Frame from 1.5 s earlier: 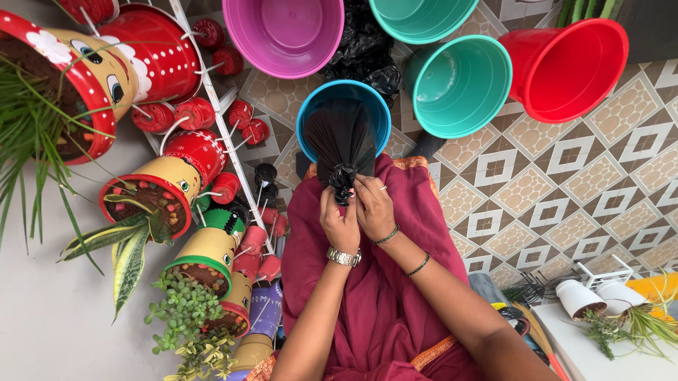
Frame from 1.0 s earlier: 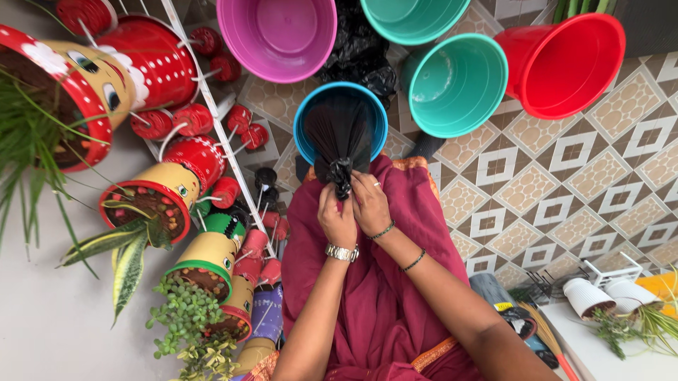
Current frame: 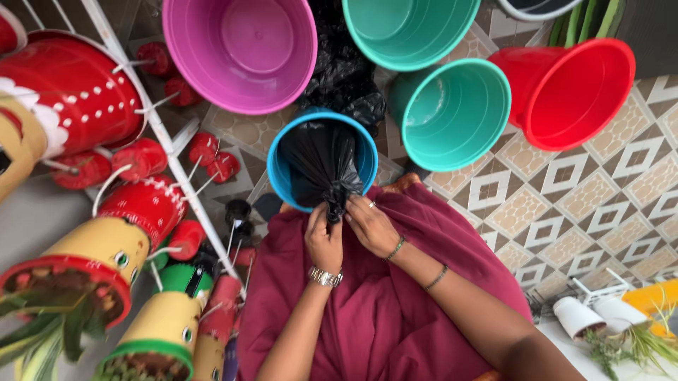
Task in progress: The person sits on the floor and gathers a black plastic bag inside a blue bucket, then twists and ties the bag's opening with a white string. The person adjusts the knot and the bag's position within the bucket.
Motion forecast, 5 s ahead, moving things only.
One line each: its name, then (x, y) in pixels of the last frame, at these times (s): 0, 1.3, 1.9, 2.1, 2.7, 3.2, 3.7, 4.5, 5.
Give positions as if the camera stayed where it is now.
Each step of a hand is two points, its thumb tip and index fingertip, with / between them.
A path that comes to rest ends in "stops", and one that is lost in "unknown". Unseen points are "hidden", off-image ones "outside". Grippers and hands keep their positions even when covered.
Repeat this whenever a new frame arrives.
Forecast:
black plastic bag: (324, 167) (331, 160) (322, 157) (335, 164) (352, 195) (348, 176) (358, 208) (356, 173) (348, 177)
left hand: (337, 215)/(332, 204) (318, 146)/(307, 143) (321, 158)/(306, 128) (332, 160)/(322, 139) (329, 176)/(328, 165) (333, 151)/(336, 136) (362, 192)/(355, 181) (347, 184)/(343, 172) (327, 200)/(320, 194)
right hand: (350, 219)/(346, 203) (357, 176)/(346, 167) (330, 173)/(331, 147) (340, 177)/(340, 150) (364, 191)/(354, 187) (359, 206)/(352, 195) (373, 219)/(361, 225) (372, 161)/(369, 149) (384, 161)/(373, 156)

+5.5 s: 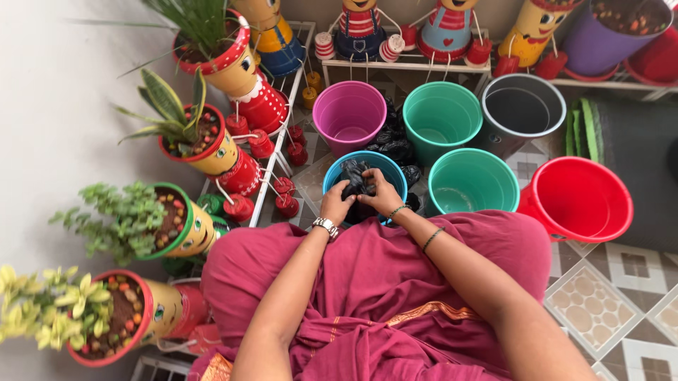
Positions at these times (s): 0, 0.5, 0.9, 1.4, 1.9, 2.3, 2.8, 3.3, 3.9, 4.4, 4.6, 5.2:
black plastic bag: (356, 185) (357, 175) (358, 175) (359, 181) (355, 175) (350, 175) (345, 172) (350, 169) (347, 168) (356, 174) stops
left hand: (353, 196)/(347, 182) (355, 175)/(355, 166) (352, 168)/(341, 144) (354, 168)/(354, 161) (354, 164)/(354, 156) (359, 195)/(345, 157) (351, 187)/(361, 169) (352, 189)/(361, 176) (353, 187)/(362, 180) (357, 186)/(351, 154) (358, 185)/(357, 157) (358, 175)/(354, 167)
right hand: (360, 199)/(366, 175) (363, 175)/(361, 161) (359, 171)/(358, 154) (364, 171)/(362, 160) (363, 166)/(360, 156) (359, 164)/(351, 156) (372, 158)/(354, 144) (374, 158)/(363, 152) (372, 166)/(350, 160) (376, 161)/(365, 155) (376, 162)/(364, 155) (375, 162)/(363, 148)

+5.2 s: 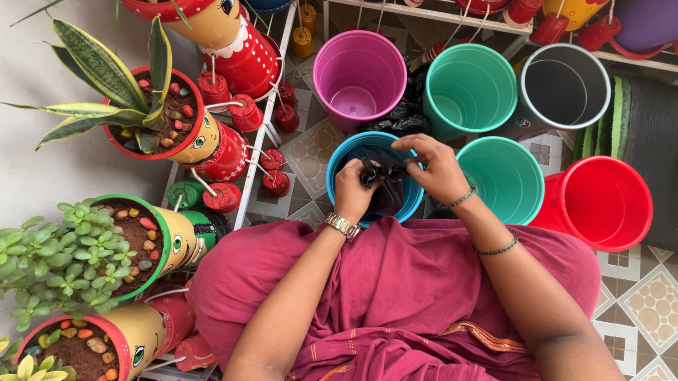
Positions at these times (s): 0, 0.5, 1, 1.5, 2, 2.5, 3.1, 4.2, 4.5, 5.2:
black plastic bag: (382, 182) (390, 180) (389, 188) (382, 185) (384, 182) (370, 180) (364, 199) (361, 169) (359, 171) (366, 178)
white string: hidden hidden hidden hidden hidden hidden hidden (285, 164) (283, 166) (307, 122)
left hand: (382, 175)/(377, 166) (388, 181)/(391, 167) (383, 197)/(373, 152) (382, 186)/(390, 180) (386, 187)/(386, 184) (381, 201)/(379, 192) (372, 213)/(377, 214) (363, 240)/(367, 241) (361, 241)/(366, 238) (382, 195)/(390, 185)
right hand: (409, 166)/(394, 147) (385, 182)/(378, 168) (390, 182)/(387, 168) (388, 200)/(376, 186) (394, 186)/(390, 176) (366, 150)/(360, 141) (296, 160)/(292, 162) (285, 179)/(279, 168) (283, 179)/(280, 174) (337, 134)/(317, 125)

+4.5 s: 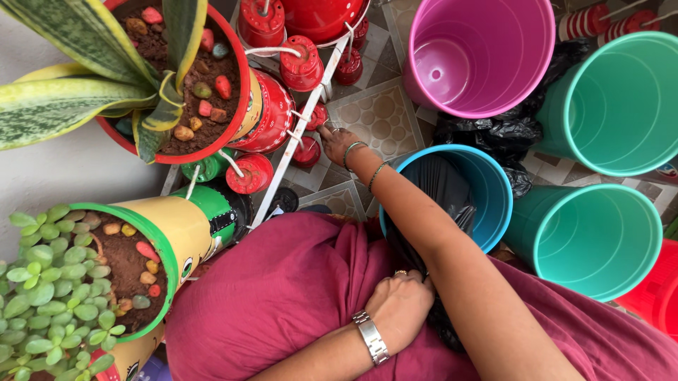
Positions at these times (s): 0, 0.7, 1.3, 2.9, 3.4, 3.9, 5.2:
black plastic bag: (440, 199) (450, 224) (471, 226) hidden hidden (417, 229) (447, 213)
white string: (329, 126) (389, 102) (587, 221) hidden hidden hidden (492, 224)
left hand: (414, 298)/(420, 294) (465, 257)/(481, 245) (487, 212)/(485, 225) unknown
right hand: (326, 143)/(323, 134) (425, 133)/(402, 109) (607, 289)/(633, 249) (521, 51)/(528, 44) (496, 59)/(506, 49) (547, 17)/(557, 13) (506, 236)/(499, 221)

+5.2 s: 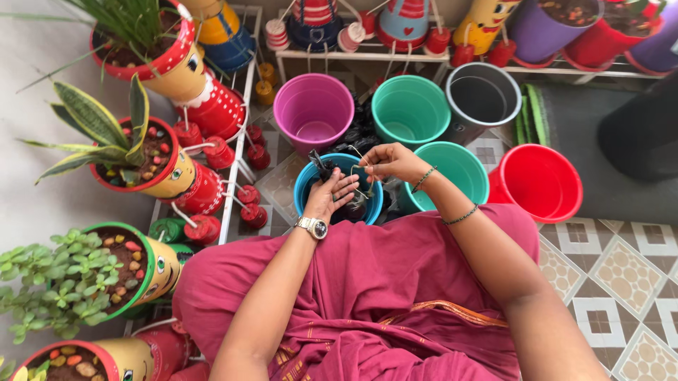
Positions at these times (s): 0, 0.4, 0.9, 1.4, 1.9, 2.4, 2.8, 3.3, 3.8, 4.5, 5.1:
black plastic bag: (339, 185) (342, 186) (343, 184) (344, 190) (341, 191) (338, 189) (334, 185) (336, 187) (341, 186) (367, 187) (356, 195)
white string: (361, 173) (364, 184) (369, 177) (368, 175) (350, 180) (352, 168) (346, 180) (347, 182) (352, 191) (377, 174) (365, 183)
left hand: (335, 169)/(343, 175) (353, 177)/(349, 181) (353, 181)/(347, 182) (351, 181)/(344, 179) (349, 184)/(345, 182) (343, 182)/(339, 181) (340, 179)/(335, 179) (346, 184)/(340, 183) (352, 187)/(345, 185) (368, 172)/(366, 166) (357, 168)/(360, 159)
right hand: (368, 171)/(363, 168) (369, 179)/(363, 174) (379, 169)/(375, 166) (376, 166)/(372, 161) (354, 173)/(350, 168) (373, 149)/(370, 147) (354, 180)/(355, 178) (357, 178)/(350, 167) (355, 183)/(352, 182) (393, 168)/(389, 164) (387, 172)/(380, 176)

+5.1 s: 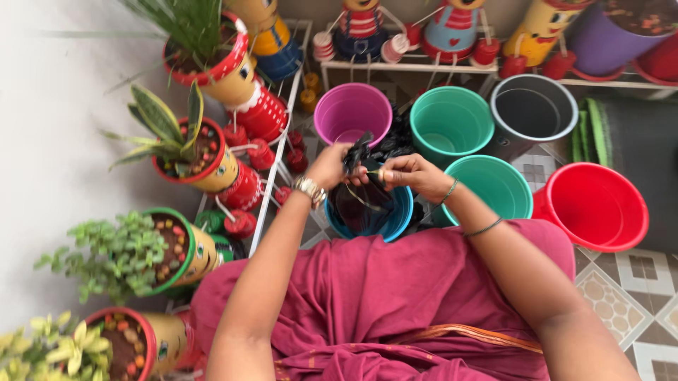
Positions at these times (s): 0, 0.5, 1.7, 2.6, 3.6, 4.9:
black plastic bag: (358, 190) (347, 193) (363, 191) (360, 184) (362, 187) (358, 176)
white string: (367, 180) (351, 183) (365, 191) (368, 181) (369, 183) (376, 156)
left hand: (361, 166)/(365, 158) (352, 174)/(357, 164) (363, 177)/(375, 180) (363, 173)/(372, 166) (375, 176)/(376, 170) (368, 151)/(365, 150)
right hand: (387, 171)/(381, 175) (372, 186)/(368, 183) (376, 189)/(388, 187) (375, 189)/(384, 185) (380, 184)/(387, 183) (398, 161)/(400, 157)

